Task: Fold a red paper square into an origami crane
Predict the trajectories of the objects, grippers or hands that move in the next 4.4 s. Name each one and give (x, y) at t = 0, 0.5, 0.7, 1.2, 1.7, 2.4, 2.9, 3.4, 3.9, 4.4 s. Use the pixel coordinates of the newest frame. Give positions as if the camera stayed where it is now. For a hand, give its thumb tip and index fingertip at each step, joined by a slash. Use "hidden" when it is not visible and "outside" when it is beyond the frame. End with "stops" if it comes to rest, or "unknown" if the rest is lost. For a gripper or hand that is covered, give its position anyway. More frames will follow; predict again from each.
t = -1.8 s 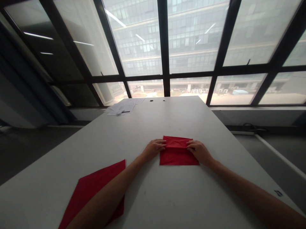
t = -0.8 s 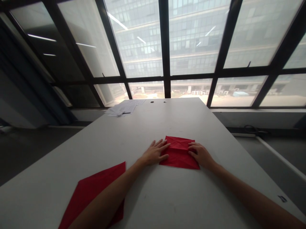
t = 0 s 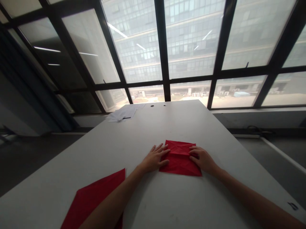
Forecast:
left hand: (169, 162)/(171, 150) (166, 156)/(166, 157) (166, 155)/(166, 157) (167, 154)/(167, 155) (168, 157)/(168, 158) (169, 160)/(171, 150) (168, 157)/(170, 154) (169, 163)/(172, 149) stops
right hand: (191, 157)/(188, 154) (190, 156)/(188, 155) (191, 156)/(189, 155) (192, 155)/(190, 155) (193, 154)/(190, 154) (189, 158)/(185, 152) (188, 160)/(186, 154) (186, 161)/(183, 149) (186, 161)/(184, 152) (185, 160)/(183, 152)

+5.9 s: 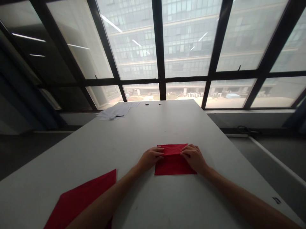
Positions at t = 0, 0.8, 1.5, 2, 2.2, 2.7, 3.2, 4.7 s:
small red origami paper square: (174, 160) (173, 160) (173, 160) (170, 157) (167, 153) (168, 154) (168, 153) (169, 159)
left hand: (164, 157)/(166, 155) (163, 156)/(167, 152) (162, 155)/(167, 152) (161, 154)/(163, 154) (159, 151)/(160, 144) (158, 151)/(162, 149) (158, 150)/(161, 149) (163, 159)/(165, 160)
right hand: (181, 153)/(180, 156) (183, 156)/(179, 152) (184, 152)/(181, 154) (180, 153)/(178, 155) (178, 148)/(176, 151) (178, 149)/(176, 151) (178, 148)/(176, 149) (176, 148)/(173, 147)

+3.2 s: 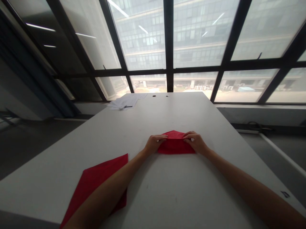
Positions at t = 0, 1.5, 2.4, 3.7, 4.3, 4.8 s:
left hand: (166, 139)/(168, 138) (170, 148)/(172, 148) (166, 139)/(168, 139) (168, 141)/(169, 141) (170, 139)/(171, 136) (172, 139)/(172, 133)
right hand: (184, 139)/(183, 140) (183, 139)/(180, 137) (181, 138)/(181, 131) (182, 138)/(181, 139) (176, 148)/(174, 141) (181, 137)/(180, 135)

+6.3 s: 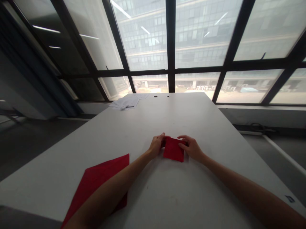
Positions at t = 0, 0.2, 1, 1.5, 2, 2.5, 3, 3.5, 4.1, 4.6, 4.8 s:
small red origami paper square: (174, 149) (175, 147) (176, 142) (176, 143) (179, 142) (180, 145) stops
left hand: (166, 133)/(170, 140) (173, 141)/(174, 142) (173, 140)/(173, 136) (173, 142)/(170, 134) (176, 148)/(180, 141) (179, 161)/(185, 150) (178, 167)/(185, 155) (178, 166)/(185, 154) (177, 160)/(184, 150) (176, 152)/(180, 149) (176, 152)/(179, 149)
right hand: (179, 144)/(177, 139) (180, 142)/(179, 136) (181, 141)/(182, 131) (181, 142)/(181, 132) (182, 143)/(182, 134) (190, 128)/(186, 131) (195, 127)/(188, 129) (189, 137)/(186, 147) (190, 132)/(184, 136) (193, 130)/(188, 132) (189, 131)/(185, 135)

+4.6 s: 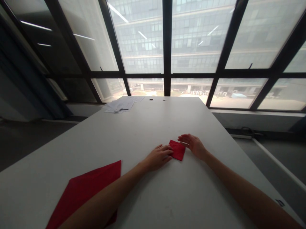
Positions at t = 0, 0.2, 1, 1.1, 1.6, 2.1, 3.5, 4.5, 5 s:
left hand: (171, 158)/(175, 155) (171, 158)/(174, 155) (172, 159)/(168, 156) (172, 159)/(169, 156) (170, 154)/(169, 155) (168, 151)/(170, 150) (173, 160)/(176, 152) (171, 158)/(173, 151) (171, 158)/(173, 151)
right hand: (188, 135)/(183, 137) (185, 136)/(180, 140) (178, 151)/(175, 150) (179, 150)/(175, 150) (181, 146)/(178, 148) (178, 151)/(174, 147) (177, 152)/(174, 151) (174, 157)/(172, 154) (175, 157)/(173, 157)

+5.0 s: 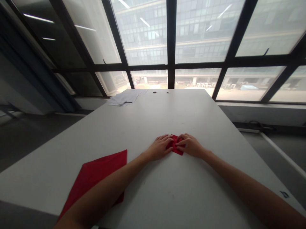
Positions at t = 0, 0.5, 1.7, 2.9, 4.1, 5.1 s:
right hand: (177, 147)/(176, 147) (178, 147)/(176, 148) (178, 147)/(175, 149) (183, 141)/(181, 140) (177, 145)/(175, 148) (179, 147)/(175, 143)

